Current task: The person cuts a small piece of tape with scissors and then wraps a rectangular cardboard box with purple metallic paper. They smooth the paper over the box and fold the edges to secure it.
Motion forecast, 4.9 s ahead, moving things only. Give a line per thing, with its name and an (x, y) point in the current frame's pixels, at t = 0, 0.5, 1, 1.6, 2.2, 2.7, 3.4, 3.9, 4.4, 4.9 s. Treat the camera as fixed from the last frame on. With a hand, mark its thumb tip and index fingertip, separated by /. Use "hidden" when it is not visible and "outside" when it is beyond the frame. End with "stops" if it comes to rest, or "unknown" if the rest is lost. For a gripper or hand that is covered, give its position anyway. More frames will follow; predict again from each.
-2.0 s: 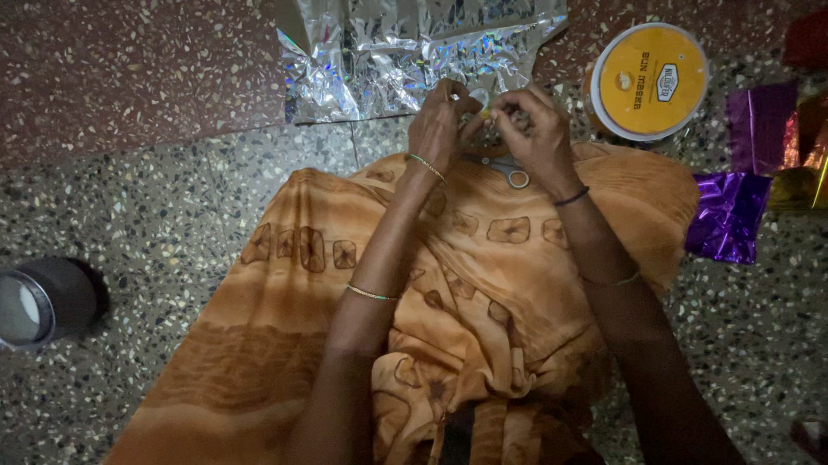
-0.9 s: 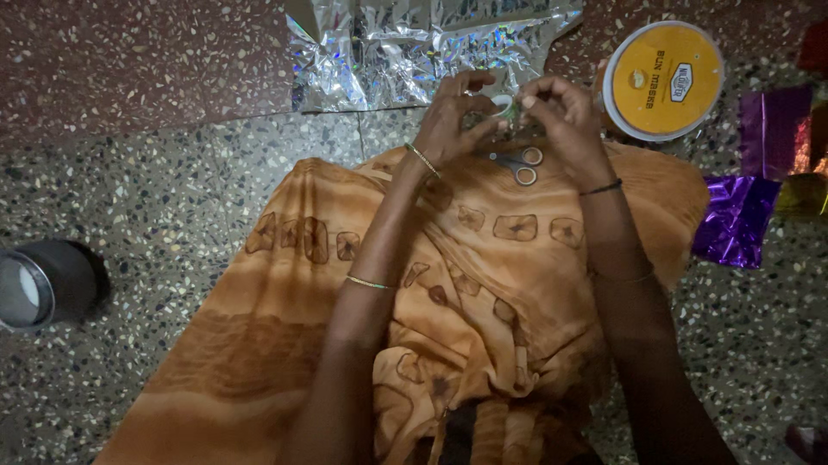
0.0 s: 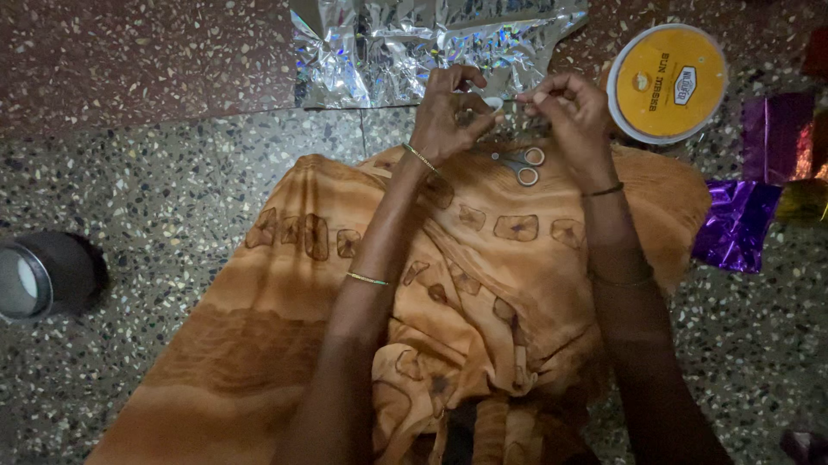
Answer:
grey-handled scissors: (510, 161) (510, 161) (510, 161) (510, 161) (510, 161) (510, 161) (512, 155) (571, 137) (564, 171) (557, 175)
small tape roll with green and yellow core: (493, 108) (498, 114) hidden hidden (491, 160) (491, 165) (468, 107) (447, 118) (472, 143) (466, 137)
left hand: (497, 119)/(483, 116) (502, 122)/(486, 117) (481, 132)/(490, 111) (479, 146)/(505, 114) (505, 147)/(518, 122) (499, 152)/(522, 126) (463, 114)/(482, 68) (451, 110)/(461, 66) (487, 134)/(508, 96) (480, 127)/(499, 91)
right hand: (540, 96)/(540, 91) (536, 92)/(536, 88) (515, 119)/(515, 116) (533, 111)/(526, 109) (523, 117)/(528, 110) (522, 116)/(523, 115) (533, 155)/(529, 139) (580, 153)/(576, 131) (589, 202)/(568, 199) (577, 208)/(564, 206)

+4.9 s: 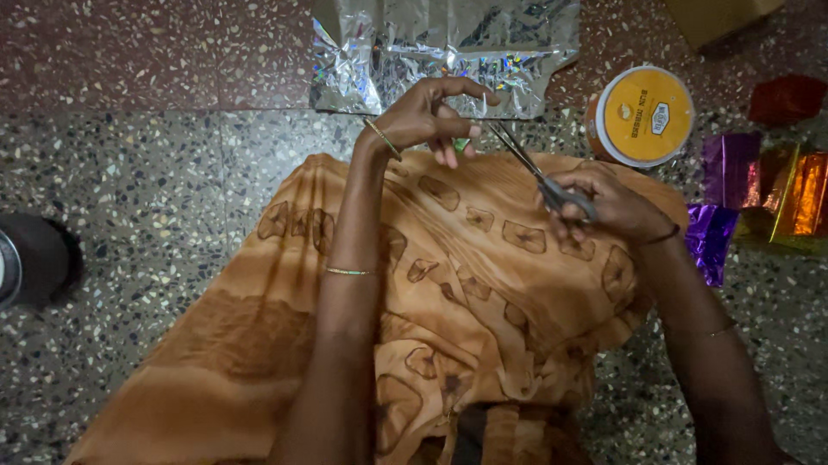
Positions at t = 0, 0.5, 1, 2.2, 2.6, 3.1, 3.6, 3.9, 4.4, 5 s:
grey-handled scissors: (543, 181) (524, 170) (520, 172) (513, 171) stops
small tape roll with green and yellow core: (463, 141) (464, 154) (460, 152) (475, 158) (480, 161) (489, 163) (478, 150) (479, 150) (477, 148) (495, 113)
left hand: (479, 131)/(494, 101) (478, 144)/(494, 122) (472, 143)/(488, 117) (486, 146)/(505, 117) (492, 150)/(508, 124) (499, 157)/(515, 130) (483, 146)/(498, 120) (483, 144)/(500, 119) (481, 141)/(497, 116) (485, 132)/(496, 69)
right hand: (562, 211)/(547, 212) (538, 202)/(525, 196) (531, 201)/(523, 192) (499, 130)/(508, 103) (509, 121)/(512, 110) (583, 102)/(579, 103) (650, 122)/(658, 120) (637, 134)/(646, 133) (636, 148)/(638, 137) (528, 111)/(522, 94)

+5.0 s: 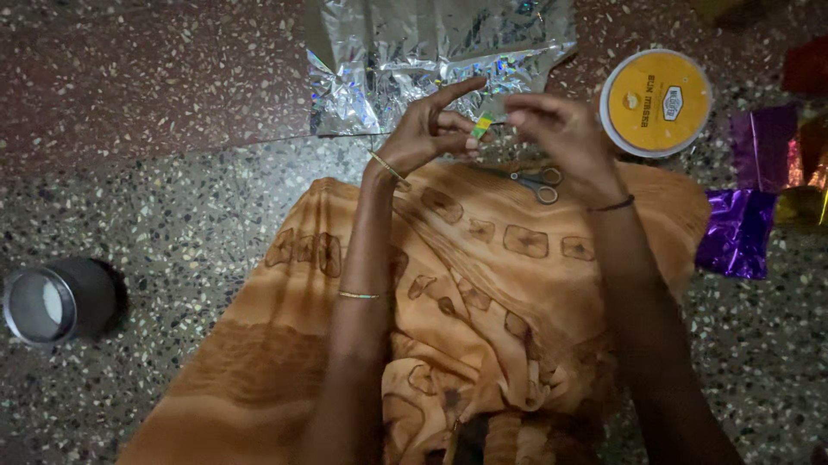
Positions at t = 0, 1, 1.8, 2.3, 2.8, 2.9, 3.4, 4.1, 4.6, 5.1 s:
grey-handled scissors: (528, 181) (528, 181) (528, 181) (528, 181) (528, 181) (528, 181) (528, 181) (509, 178) (515, 173) (570, 151)
small tape roll with green and yellow core: (483, 125) (486, 129) (485, 137) (480, 142) (473, 115) (478, 117) (479, 124) (455, 92) (446, 97) (435, 106)
left hand: (473, 146)/(480, 81) (475, 137)/(488, 97) (476, 141)/(493, 125) (483, 123)/(495, 118) (455, 95)/(480, 92) (460, 97)/(484, 95) (465, 114)/(487, 118) (421, 86)/(456, 60) (405, 76)/(442, 55) (390, 75)/(435, 63)
right hand: (517, 119)/(509, 102) (497, 119)/(497, 114) (508, 125)/(503, 118) (523, 112)/(513, 107) (486, 143)/(501, 89) (480, 139)/(492, 95) (485, 133)/(488, 106) (524, 194)/(519, 172) (529, 187)/(524, 169) (577, 187)/(578, 155)

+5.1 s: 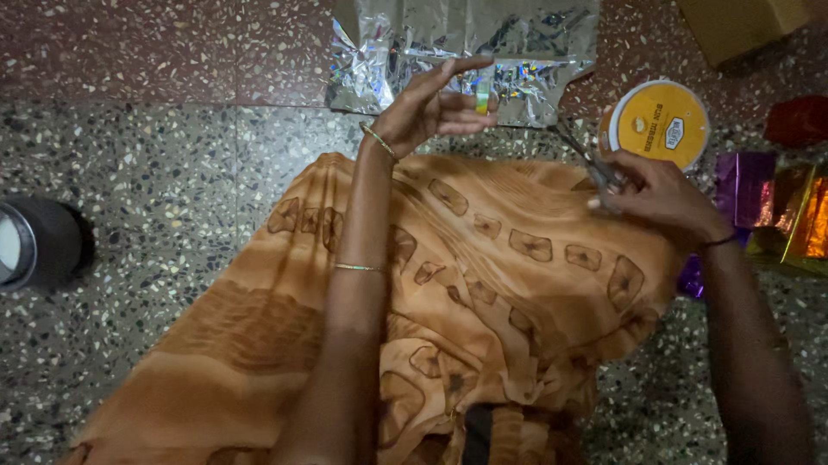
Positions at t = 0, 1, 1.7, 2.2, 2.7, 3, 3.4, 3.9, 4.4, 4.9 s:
grey-handled scissors: (594, 168) (564, 183) (581, 184) (574, 201) (568, 195) (558, 198) (560, 202) (558, 196) (535, 181) (540, 178)
small tape roll with green and yellow core: (483, 99) (506, 152) (500, 143) (498, 138) (503, 153) (503, 158) (500, 162) (496, 162) (476, 146) (494, 160)
left hand: (449, 60)/(487, 58) (494, 106)/(523, 125) (481, 89)/(514, 118) (467, 82)/(511, 103) (487, 99)/(521, 123) (493, 108)/(524, 127) (491, 107)/(520, 134) (490, 103)/(523, 124) (469, 94)/(496, 109) (501, 116)/(510, 128)
right hand: (597, 203)/(599, 173) (576, 216)/(568, 173) (589, 233)/(600, 179) (580, 245)/(580, 221) (569, 242)/(579, 205) (569, 235)/(567, 204) (564, 248)/(567, 214) (573, 228)/(564, 210) (554, 194)/(553, 170) (534, 124)/(522, 119)

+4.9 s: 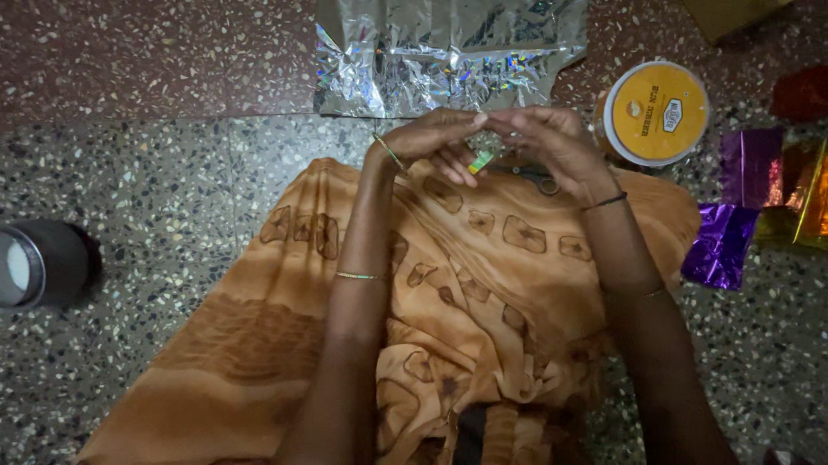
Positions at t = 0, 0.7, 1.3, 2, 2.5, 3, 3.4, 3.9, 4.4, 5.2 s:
small tape roll with green and yellow core: (480, 160) (477, 152) (466, 146) (465, 146) (466, 146) (466, 146) (467, 147) (469, 151) (466, 146) (465, 111)
left hand: (481, 115)/(495, 126) (475, 99)/(488, 115) (462, 94)/(474, 113) (461, 96)/(473, 112) (461, 95)/(473, 112) (462, 96)/(475, 113) (463, 96)/(475, 112) (465, 100)/(477, 120) (458, 99)/(470, 114) (463, 97)/(468, 92)
right hand: (517, 121)/(505, 116) (524, 130)/(525, 122) (702, 57)/(669, 56) (678, 61)/(664, 56) (684, 63)/(662, 57) (668, 63)/(653, 65) (659, 71)/(663, 55) (671, 61)/(672, 63) (690, 60)/(712, 52) (515, 119)/(514, 116)

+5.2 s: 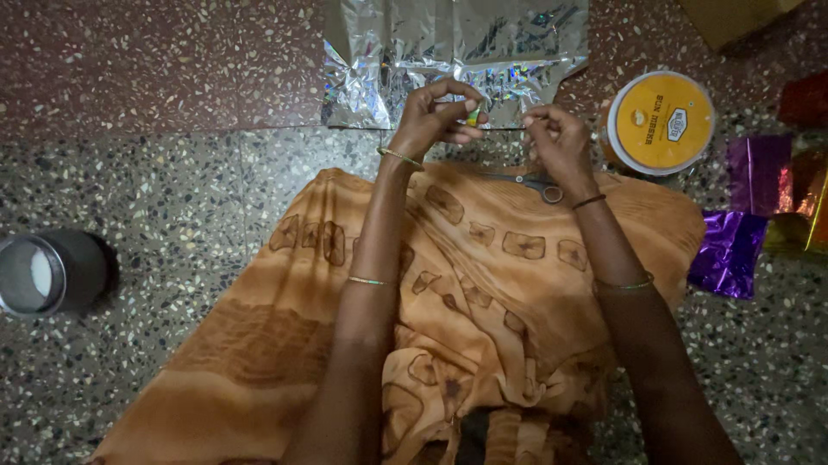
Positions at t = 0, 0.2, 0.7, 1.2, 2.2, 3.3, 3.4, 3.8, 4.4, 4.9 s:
grey-handled scissors: (530, 182) (530, 182) hidden hidden (533, 183) (586, 110) (579, 111) (577, 110) (570, 111) (567, 112)
small tape roll with green and yellow core: (474, 115) (474, 119) (496, 113) (496, 115) (465, 99) (520, 134) (526, 138) (532, 144) stops
left hand: (471, 102)/(476, 96) (472, 101)/(477, 97) (486, 116)/(491, 114) (486, 117)/(490, 114) (456, 93)/(458, 89) (500, 116)/(517, 102) (507, 120)/(526, 106) (518, 129)/(536, 113) (519, 145)/(529, 136) (521, 145)/(522, 146)
right hand: (525, 121)/(524, 118) (497, 141)/(513, 99) (494, 128)/(496, 101) (493, 131)/(495, 98) (552, 185)/(550, 170) (549, 129)/(558, 113) (543, 137)/(551, 118) (543, 139)/(545, 126) (538, 138)/(543, 128) (532, 141)/(539, 132)

